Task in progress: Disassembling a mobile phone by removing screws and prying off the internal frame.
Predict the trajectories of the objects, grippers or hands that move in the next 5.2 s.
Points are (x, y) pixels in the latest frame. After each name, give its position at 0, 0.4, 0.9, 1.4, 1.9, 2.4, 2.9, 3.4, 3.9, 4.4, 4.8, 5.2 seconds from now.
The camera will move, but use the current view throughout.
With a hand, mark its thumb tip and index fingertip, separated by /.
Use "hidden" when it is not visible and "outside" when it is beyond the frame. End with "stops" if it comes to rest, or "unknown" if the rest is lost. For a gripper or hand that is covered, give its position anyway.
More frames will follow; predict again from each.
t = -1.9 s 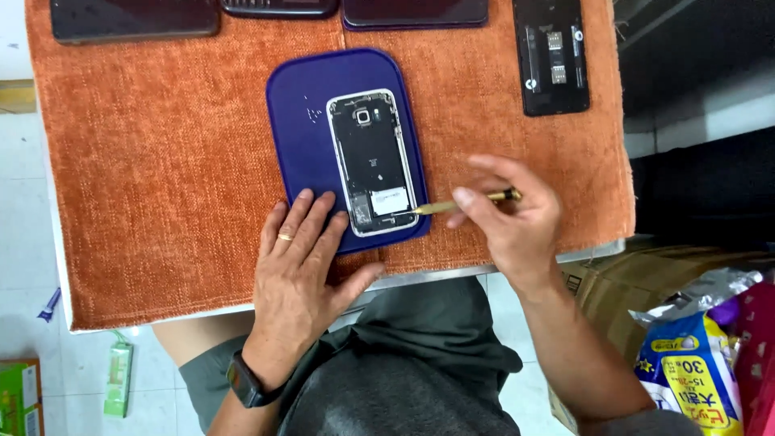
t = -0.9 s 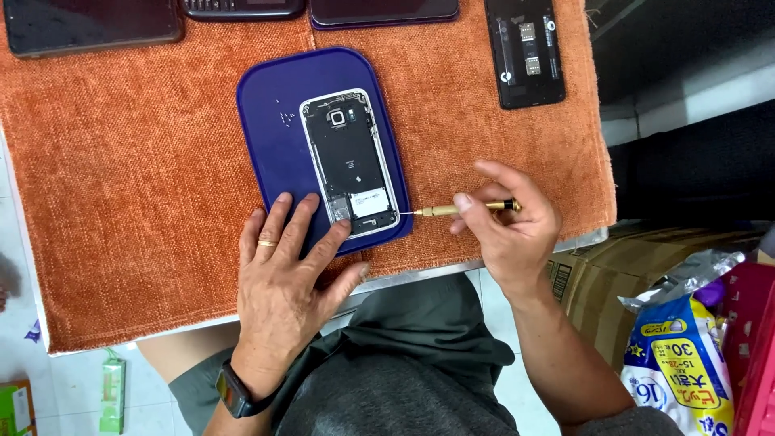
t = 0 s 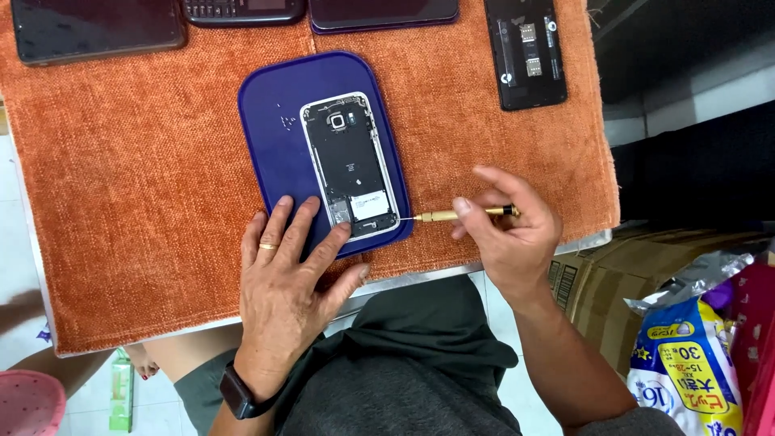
gold precision screwdriver: (460, 214) (459, 214) (459, 216) (436, 213) hidden hidden hidden hidden hidden hidden hidden hidden
right hand: (457, 203)/(474, 172) (457, 200)/(474, 169) (458, 203)/(475, 178) (429, 216)/(418, 166) (382, 217)/(360, 189) (383, 206)/(350, 183) (375, 200)/(359, 191) (383, 222)/(347, 207) (375, 211)/(345, 188) (371, 208)/(356, 188) (379, 215)/(337, 208) (387, 239)/(333, 226)

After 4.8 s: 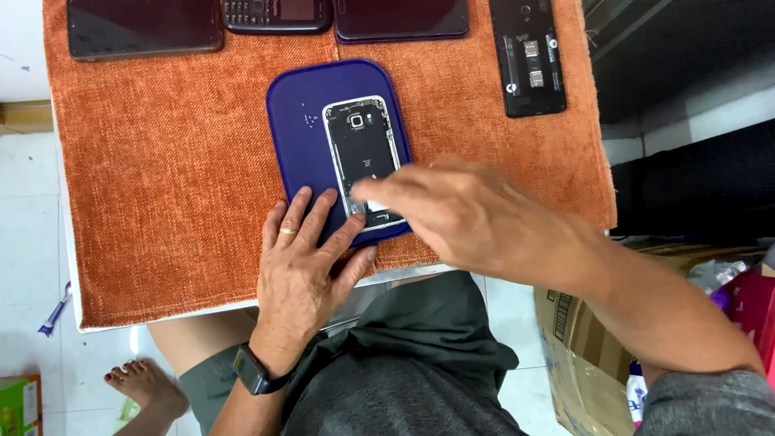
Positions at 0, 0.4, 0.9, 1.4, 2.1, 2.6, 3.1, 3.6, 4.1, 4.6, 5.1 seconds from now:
left hand: (373, 250)/(360, 217) (371, 248)/(359, 217) (371, 248)/(358, 220) (372, 248)/(359, 218) (373, 248)/(346, 205) (372, 247)/(343, 203) (371, 247)/(353, 208) stops
right hand: (397, 197)/(361, 188) (403, 221)/(356, 205) (401, 197)/(373, 183) (388, 197)/(384, 183) (388, 199)/(377, 175) (404, 207)/(367, 196) (391, 193)/(364, 181) (382, 201)/(378, 184) (396, 198)/(372, 190) (394, 190)/(371, 179) (399, 209)/(367, 194)

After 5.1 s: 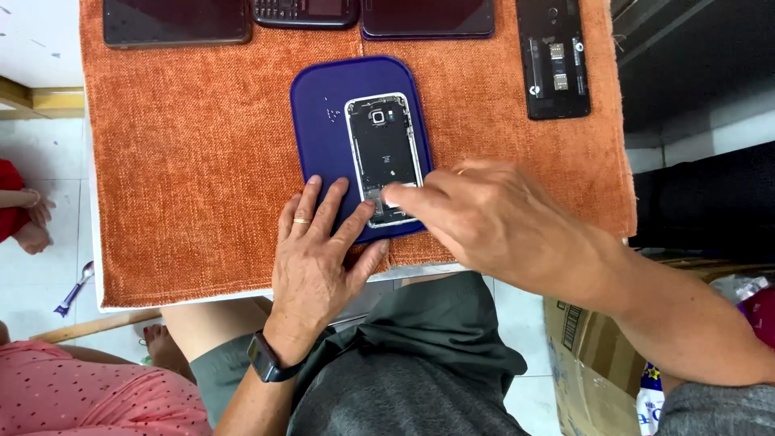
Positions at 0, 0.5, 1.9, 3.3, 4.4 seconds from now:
left hand: (386, 242)/(371, 201) (386, 242)/(371, 203) (403, 245)/(380, 193) (397, 243)/(373, 187) (388, 251)/(366, 189)
right hand: (419, 205)/(389, 189) (424, 205)/(386, 184) (418, 196)/(374, 169) (418, 210)/(365, 192) (428, 188)/(419, 165)

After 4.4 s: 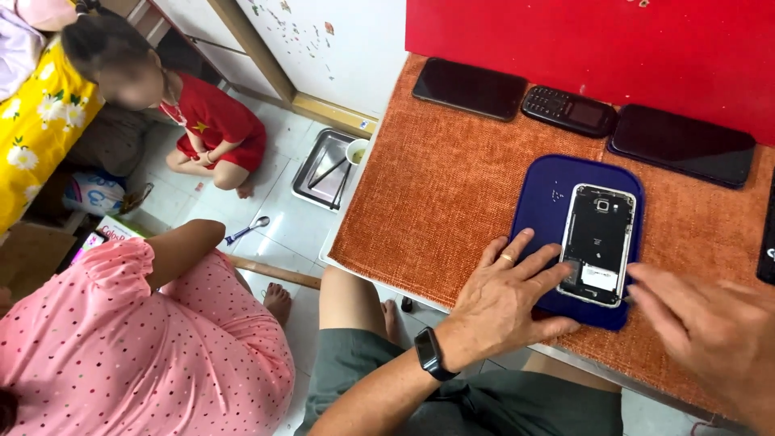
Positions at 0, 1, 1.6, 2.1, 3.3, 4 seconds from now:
right hand: (631, 291)/(634, 267) (639, 284)/(642, 282) (641, 276)/(631, 257) (629, 274)/(636, 254) (645, 304)/(615, 260) (634, 282)/(616, 256)

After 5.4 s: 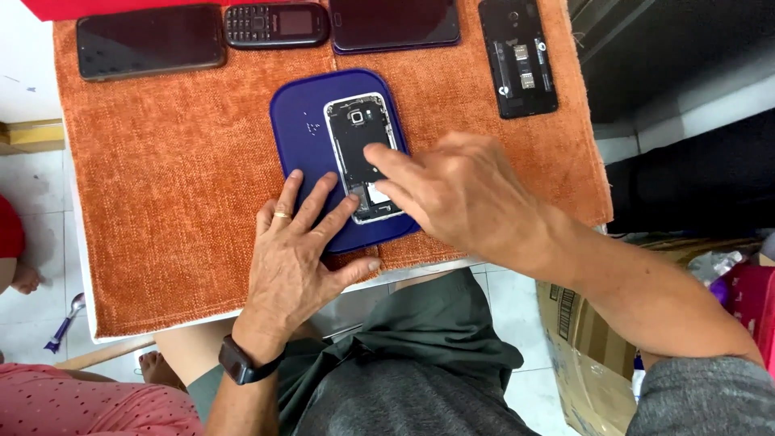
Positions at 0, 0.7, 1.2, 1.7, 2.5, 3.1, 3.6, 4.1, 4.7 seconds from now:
right hand: (379, 185)/(369, 152) (392, 174)/(383, 160) (407, 189)/(372, 167) (415, 177)/(397, 165) (399, 191)/(353, 181) (394, 188)/(369, 176) (387, 187)/(376, 168) (410, 194)/(361, 187) (406, 198)/(368, 186)

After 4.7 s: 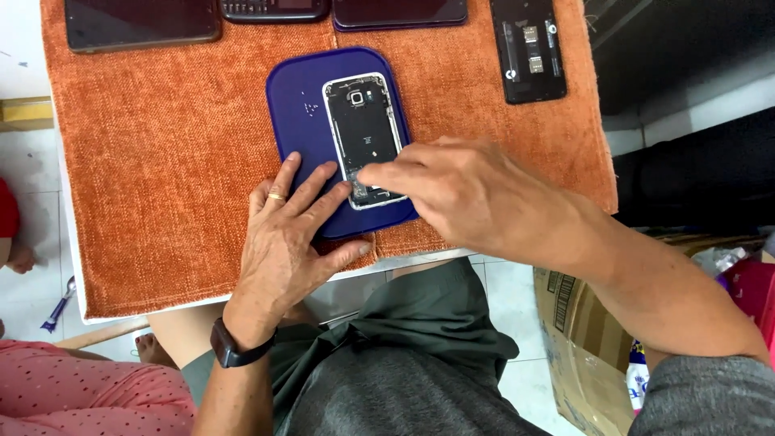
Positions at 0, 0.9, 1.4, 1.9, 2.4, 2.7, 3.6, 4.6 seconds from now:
right hand: (406, 183)/(367, 169) (407, 178)/(357, 171) (387, 164)/(380, 152) (398, 170)/(362, 154) (393, 169)/(360, 155) (401, 176)/(358, 168) (403, 177)/(367, 162) (400, 170)/(373, 156)

